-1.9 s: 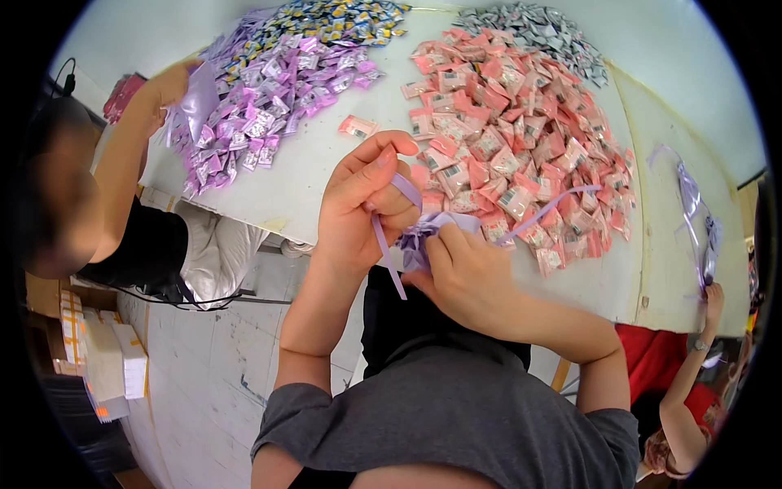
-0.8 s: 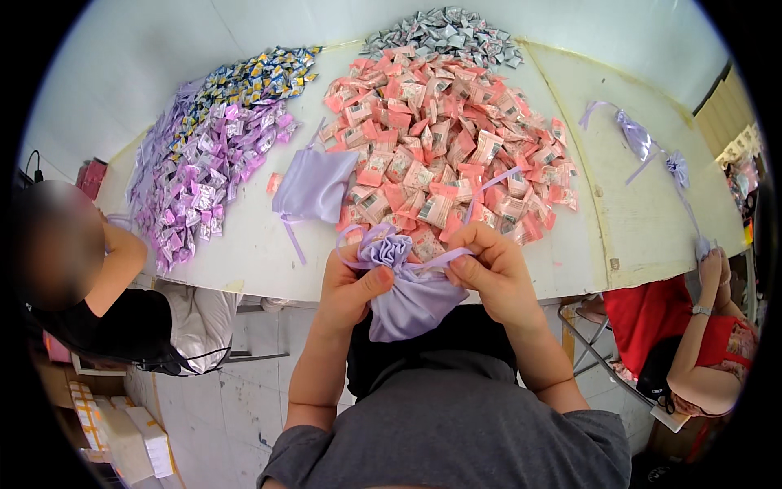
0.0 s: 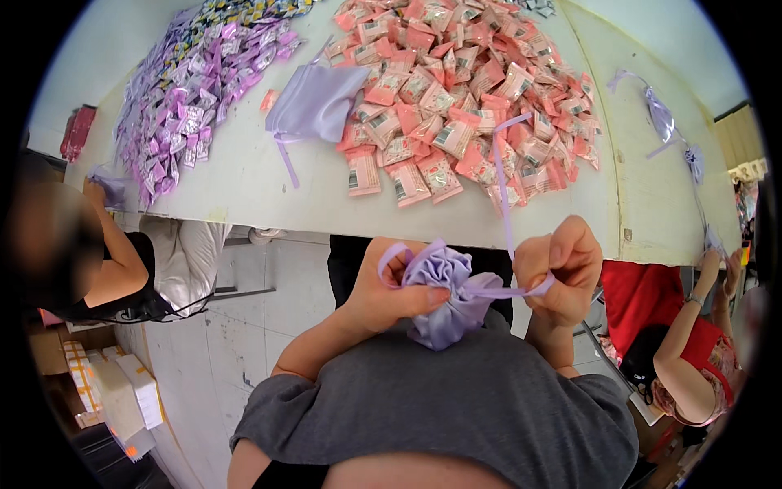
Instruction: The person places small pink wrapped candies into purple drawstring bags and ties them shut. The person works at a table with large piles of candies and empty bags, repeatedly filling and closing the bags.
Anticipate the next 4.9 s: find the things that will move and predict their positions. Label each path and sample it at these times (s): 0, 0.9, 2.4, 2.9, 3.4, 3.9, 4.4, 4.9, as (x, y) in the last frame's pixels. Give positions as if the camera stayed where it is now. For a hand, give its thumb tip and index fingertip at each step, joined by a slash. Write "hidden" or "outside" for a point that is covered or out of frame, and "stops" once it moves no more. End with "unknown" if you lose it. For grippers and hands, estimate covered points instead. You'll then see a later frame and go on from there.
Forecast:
purple satin drawstring bag: (442, 297) (410, 313) (455, 253) (582, 211) (666, 116) (696, 157) hidden hidden
purple satin drawstring bag: hidden hidden hidden hidden (281, 91) (288, 95) (278, 114) (285, 100)
left hand: (443, 290)/(449, 272) (429, 332)/(413, 316) (318, 209)/(339, 251) (456, 131)/(456, 166) (285, 108)/(275, 115) (262, 87)/(257, 91) (251, 116)/(249, 107) (249, 95)/(250, 80)
right hand: (541, 287)/(554, 257) (543, 324)/(548, 316) (611, 235)/(597, 251) (726, 182)/(713, 190) (670, 133)/(672, 126) (570, 40)/(571, 36) (536, 11)/outside (537, 20)/(535, 12)

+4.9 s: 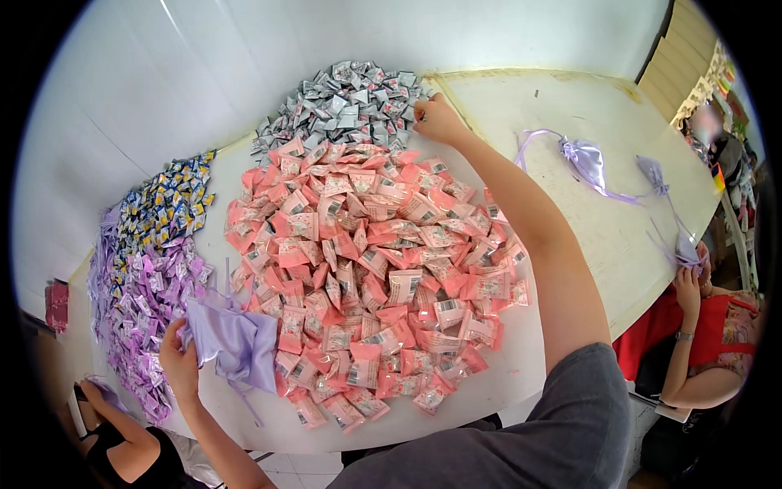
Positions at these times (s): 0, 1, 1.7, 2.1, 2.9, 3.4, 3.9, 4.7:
purple satin drawstring bag: (222, 336) (232, 366) (252, 367) (249, 358) (335, 405) (595, 190) (640, 203) (640, 203)
purple satin drawstring bag: (258, 359) (258, 359) (258, 359) (258, 359) (258, 359) (251, 335) (245, 367) (238, 388)
handful of pink and silver candies: (419, 115) (209, 354) (221, 406) (232, 402) hidden hidden hidden hidden
left hand: (192, 341)/(186, 325) (209, 404)/(183, 372) (200, 421)/(187, 400) (197, 406)/(203, 399) (190, 484)/(208, 488) (219, 357)/(211, 355) (226, 393)/(225, 393) (229, 414)/(227, 415)
right hand: (421, 125)/(416, 116) (213, 359)/(191, 332) (255, 396)/(238, 397) (239, 372)/(213, 358) (448, 451)/(478, 440) (644, 162)/(647, 168) (423, 113)/(414, 101) (419, 149)/(409, 139)

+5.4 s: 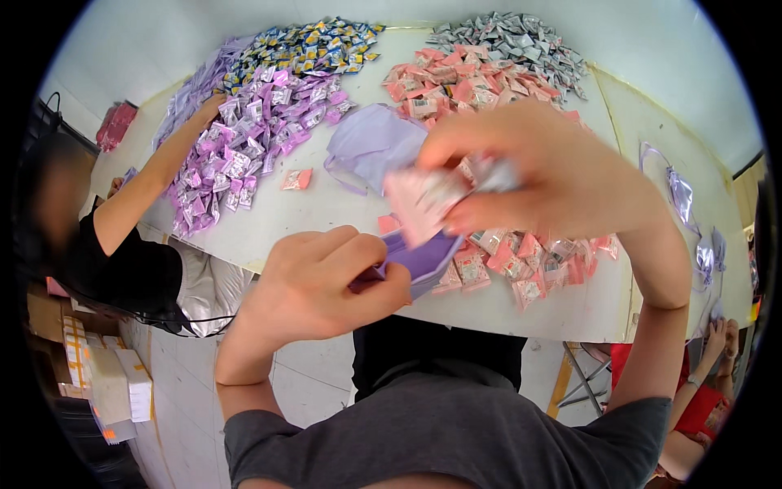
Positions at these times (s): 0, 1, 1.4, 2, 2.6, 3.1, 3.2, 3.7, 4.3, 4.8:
purple satin drawstring bag: (415, 260) (390, 240) (360, 249) (509, 279) (634, 230) (682, 204) stops
purple satin drawstring bag: (376, 144) (376, 144) (376, 144) (376, 144) (380, 149) (374, 162) (364, 164) (385, 141) (394, 186) (402, 227)
handful of pink and silver candies: (442, 193) (394, 250) hidden hidden hidden hidden hidden hidden hidden hidden
handful of pink and silver candies: hidden hidden hidden hidden hidden hidden hidden (588, 109) (597, 63) (380, 196)
left hand: (385, 283)/(388, 277) (370, 277)/(365, 270) (318, 255)/(312, 228) (303, 233)/(329, 197) (354, 144)/(339, 143) (336, 168)/(336, 154) (329, 176)/(329, 162) (335, 153)/(341, 140) (337, 200)/(357, 185) (365, 252)/(384, 240)
right hand: (475, 219)/(456, 179) (443, 232)/(420, 192) (420, 195)/(421, 208) (628, 247)/(627, 251) (668, 181)/(670, 179) (565, 88)/(565, 80) (551, 95)/(550, 88) (580, 109)/(579, 104) (583, 73)/(579, 65) (408, 204)/(389, 189)

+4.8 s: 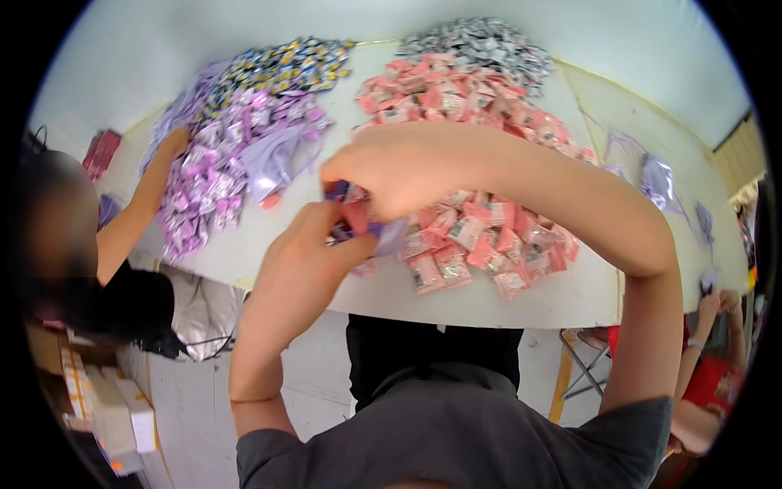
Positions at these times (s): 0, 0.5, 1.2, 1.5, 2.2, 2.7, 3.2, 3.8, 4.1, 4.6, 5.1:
purple satin drawstring bag: (376, 232) (354, 215) (344, 214) (426, 333) (662, 160) (659, 179) stops
purple satin drawstring bag: hidden hidden hidden (283, 176) (323, 188) (331, 187) (322, 193) (334, 198) (330, 190) (343, 215) (341, 213)
handful of pink and silver candies: hidden hidden hidden hidden hidden hidden hidden (547, 122) (570, 103) (346, 202) (342, 202)
left hand: (344, 259)/(359, 246) (335, 248)/(340, 236) (284, 222)/(289, 216) (259, 302)/(251, 294) (292, 175)/(284, 159) (326, 229)/(327, 216) (295, 211)/(290, 203) (322, 224)/(321, 212) (297, 201)/(298, 192) (344, 253)/(354, 229) (354, 252)/(353, 239)
right hand: (379, 209)/(361, 198) (354, 212)/(375, 193) (390, 173)/(403, 179) (606, 227)/(599, 241) (678, 169)/(686, 177) (523, 94)/(523, 91) (536, 88)/(537, 84) (545, 131)/(543, 118) (560, 99)/(561, 100) (365, 215)/(349, 197) (346, 193)/(351, 182)

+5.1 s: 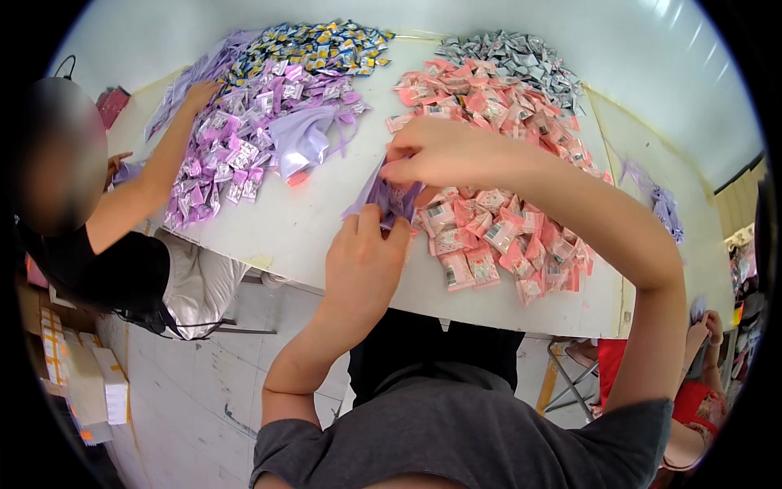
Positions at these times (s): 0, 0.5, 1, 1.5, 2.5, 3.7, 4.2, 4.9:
purple satin drawstring bag: (302, 138) (302, 138) (302, 138) (317, 150) (358, 181) (374, 199) (362, 207) (318, 188)
purple satin drawstring bag: (389, 198) (379, 181) (397, 207) (602, 248) (680, 264) stops
handful of pink and silver candies: hidden hidden hidden hidden (576, 109) (387, 181) (363, 195) (313, 169)
left hand: (394, 241)/(396, 227) (353, 217)/(351, 205) (242, 219)/(252, 255) (363, 113)/(363, 116) (323, 200)/(325, 188) (375, 240)/(384, 228) (354, 236)/(365, 223) (276, 208)/(274, 201)
right hand: (401, 179)/(402, 169) (410, 162)/(410, 163) (594, 161)/(586, 165) (649, 261)/(654, 239) (577, 115)/(577, 107) (396, 195)/(393, 184) (382, 211)/(397, 197) (365, 149)/(380, 166)

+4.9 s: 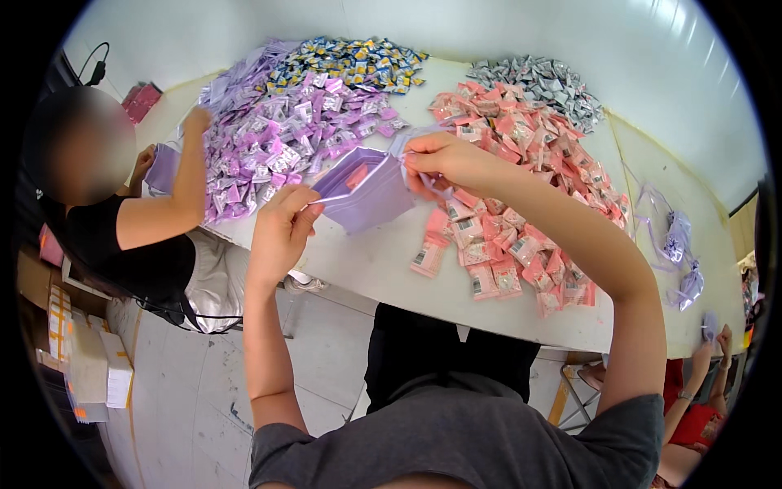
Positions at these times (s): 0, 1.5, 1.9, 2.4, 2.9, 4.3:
purple satin drawstring bag: (364, 192) (687, 289) (696, 259) stops
purple satin drawstring bag: (413, 142) (402, 166) (397, 170) (403, 169) (410, 173) (467, 239)
handful of pink and silver candies: hidden hidden hidden (578, 127) (613, 137) (480, 239)
left hand: (320, 209)/(319, 202) (375, 173)/(361, 168) (375, 170)/(367, 165) (381, 164)/(376, 159) (389, 173)/(384, 169) (442, 278)/(460, 266)
right hand: (406, 162)/(419, 178) (692, 257)/(692, 258) (626, 188)/(624, 183) (572, 134)/(576, 121) (611, 119)/(605, 108) (502, 214)/(508, 201)

